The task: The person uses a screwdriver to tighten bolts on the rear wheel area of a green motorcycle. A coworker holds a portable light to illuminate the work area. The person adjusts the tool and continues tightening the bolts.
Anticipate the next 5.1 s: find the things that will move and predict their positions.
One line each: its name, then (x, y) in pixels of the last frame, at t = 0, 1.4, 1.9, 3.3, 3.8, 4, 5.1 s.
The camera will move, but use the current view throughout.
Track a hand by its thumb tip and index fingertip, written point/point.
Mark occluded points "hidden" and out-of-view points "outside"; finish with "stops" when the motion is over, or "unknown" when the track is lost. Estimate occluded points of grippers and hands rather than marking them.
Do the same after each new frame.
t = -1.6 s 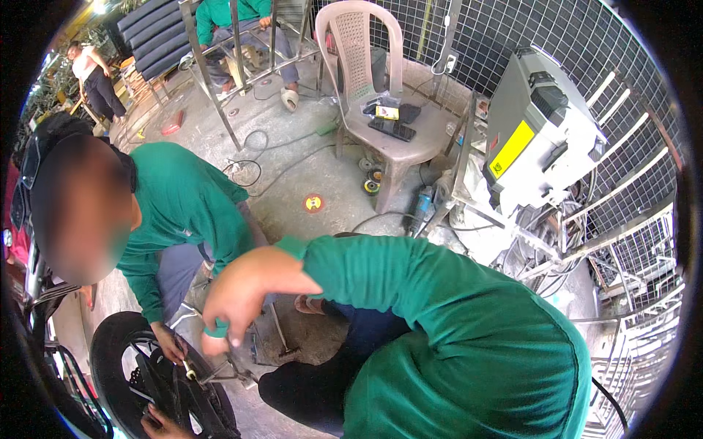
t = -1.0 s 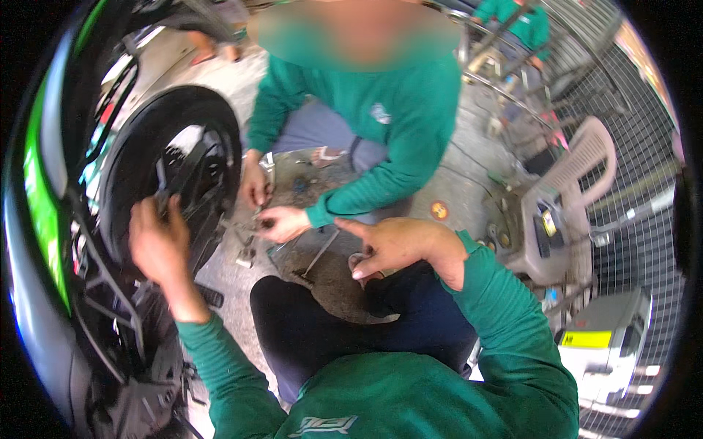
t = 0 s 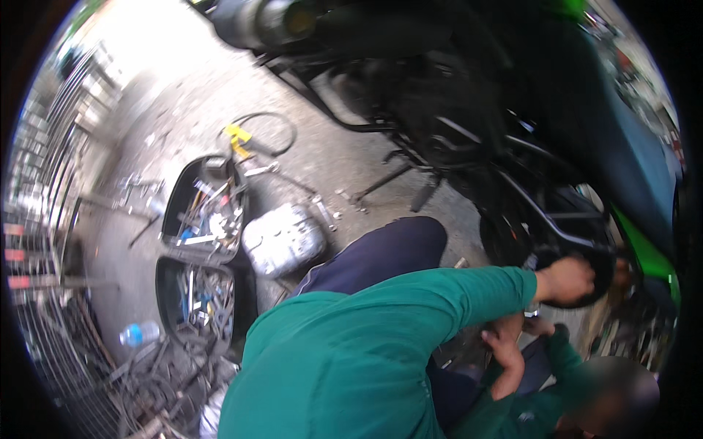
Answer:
white marker pen with dark cap: (445, 362) (445, 362) (445, 362) (445, 362) (445, 362) (478, 336) (497, 323)

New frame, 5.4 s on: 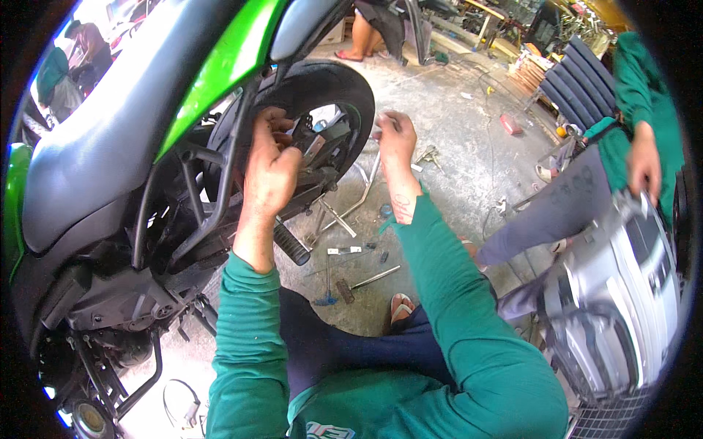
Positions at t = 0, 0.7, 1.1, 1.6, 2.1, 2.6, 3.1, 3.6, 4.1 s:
silver motorcycle side case: (607, 302) (607, 302) (607, 302) (607, 302) (425, 179) (433, 156) (444, 154) (440, 146) (460, 114)
metal mounting bracket: (314, 145) (310, 131) (316, 141) (312, 137) (310, 125) (293, 159) (302, 159) (292, 157) (288, 165)
white marker pen with dark cap: (380, 127) (327, 215) (331, 237) (414, 277) (410, 282) (407, 287) (402, 294) (406, 289) (417, 285)
left hand: (292, 143)/(282, 116) (296, 120)/(307, 138) (309, 151)/(308, 140) (316, 174)/(310, 143) (305, 170)/(308, 138) (321, 186)/(312, 179) (324, 161)/(338, 163) (315, 153)/(328, 144) (313, 153)/(330, 146)
right hand: (381, 119)/(383, 116) (331, 220)/(333, 212) (337, 233)/(332, 227) (419, 316)/(412, 298) (480, 294)/(557, 221) (503, 218)/(563, 165) (558, 233)/(566, 178) (548, 224)/(559, 160) (530, 237)/(564, 170)

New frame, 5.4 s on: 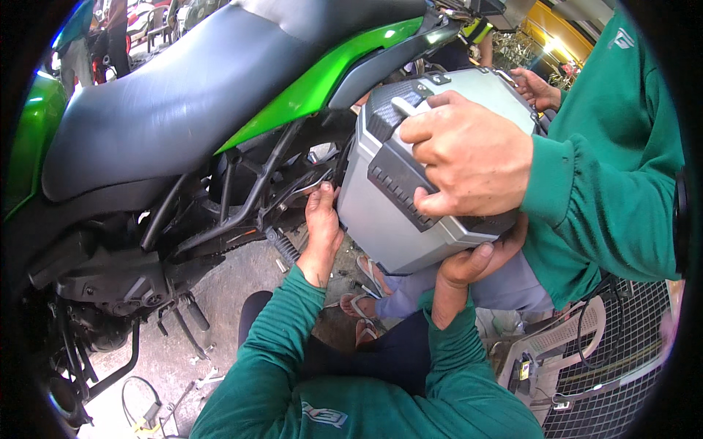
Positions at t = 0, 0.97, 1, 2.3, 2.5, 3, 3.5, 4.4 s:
metal mounting bracket: (304, 183) (302, 187) (302, 186) (303, 187) (300, 188) (304, 197) (321, 176) (325, 171)
white marker pen with dark cap: (368, 290) (373, 292) (374, 292) (376, 296) (376, 297) (321, 290) (341, 288) (375, 282)
left hand: (326, 183)/(335, 177) (328, 186)/(323, 171) (328, 185)/(322, 171) (327, 185)/(320, 171) (326, 185)/(321, 171) (304, 156)/(296, 139) (333, 151)/(329, 173) (333, 165)/(327, 182)
right hand: (489, 248)/(521, 206) (483, 259)/(516, 212) (483, 259)/(516, 212) (471, 269)/(511, 236) (385, 306)/(391, 304) (316, 270)/(308, 261) (303, 237)/(298, 235) (298, 317)/(308, 312)

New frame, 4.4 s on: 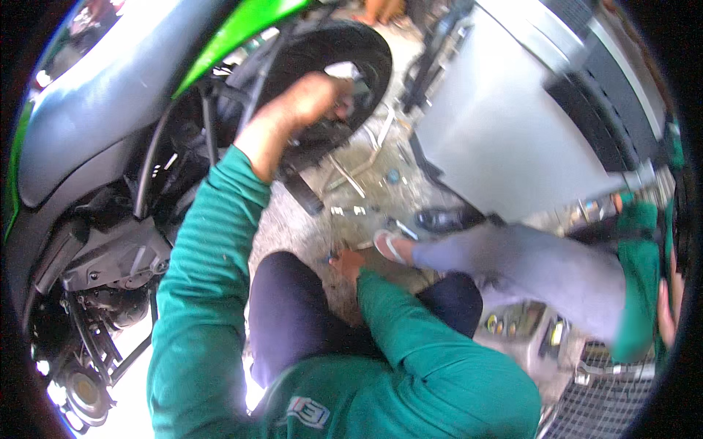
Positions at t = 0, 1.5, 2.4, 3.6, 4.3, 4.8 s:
blue T-handle wrench: (332, 250) (327, 245) (348, 197) (339, 192) (345, 192) (333, 179)
metal mounting bracket: (343, 93) (316, 111) stops
left hand: (351, 84)/(347, 105) (284, 226)/(311, 228) (328, 141)/(335, 158) (329, 145)/(331, 159) (330, 143)/(332, 156) (356, 194)/(348, 197)
right hand: (328, 258)/(339, 252) (322, 252)/(313, 247) (378, 220)/(367, 204) (393, 216)/(356, 202) (375, 212)/(378, 206) (399, 203)/(389, 210)

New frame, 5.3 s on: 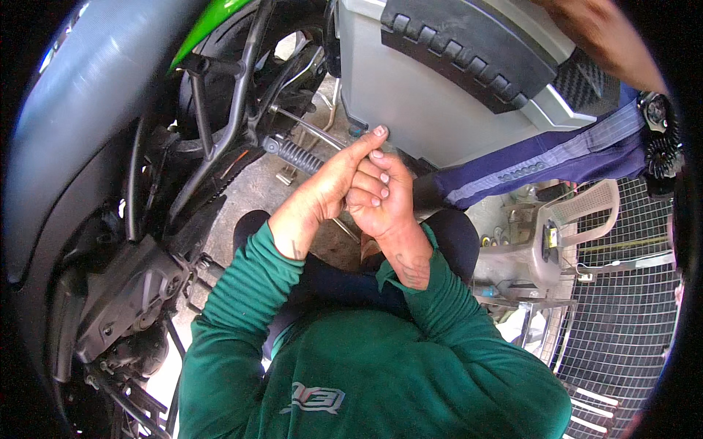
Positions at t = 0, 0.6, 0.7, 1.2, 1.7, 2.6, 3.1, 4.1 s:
left hand: (379, 132)/(379, 171) (367, 159)/(403, 160) (369, 153)/(399, 159) (389, 159)/(383, 176) (383, 179)/(395, 150) (380, 172)/(375, 155) (349, 188)/(359, 197) (348, 215)/(342, 220)
right hand: (377, 153)/(386, 165) (359, 174)/(357, 150) (359, 173)/(359, 154) (352, 185)/(367, 172) (359, 182)/(370, 174) (360, 181)/(359, 172) (351, 185)/(346, 147) (386, 148)/(367, 149)

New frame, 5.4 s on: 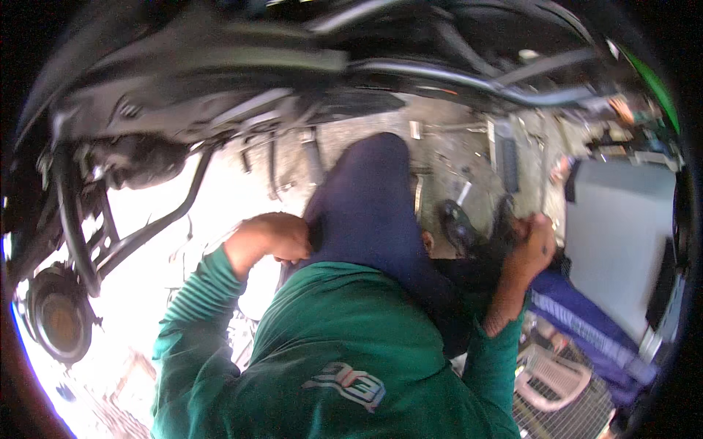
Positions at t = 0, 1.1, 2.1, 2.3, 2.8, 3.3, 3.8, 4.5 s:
blue T-handle wrench: (544, 198) (548, 182) (538, 201) (538, 209) (540, 203) (540, 182) stops
left hand: (298, 258)/(287, 260) (296, 244)/(289, 241) (425, 195)/(429, 192) (396, 197)/(395, 193) (419, 188)/(414, 181) (419, 185)/(413, 176) (426, 201)/(421, 189) (437, 213)/(429, 197)
right hand: (541, 213)/(525, 217) (543, 217)/(530, 226) (525, 219)/(514, 214) (525, 220)/(512, 215) (528, 215)/(513, 214) (555, 215)/(521, 190) (464, 198)/(471, 198) (472, 207)/(480, 205)

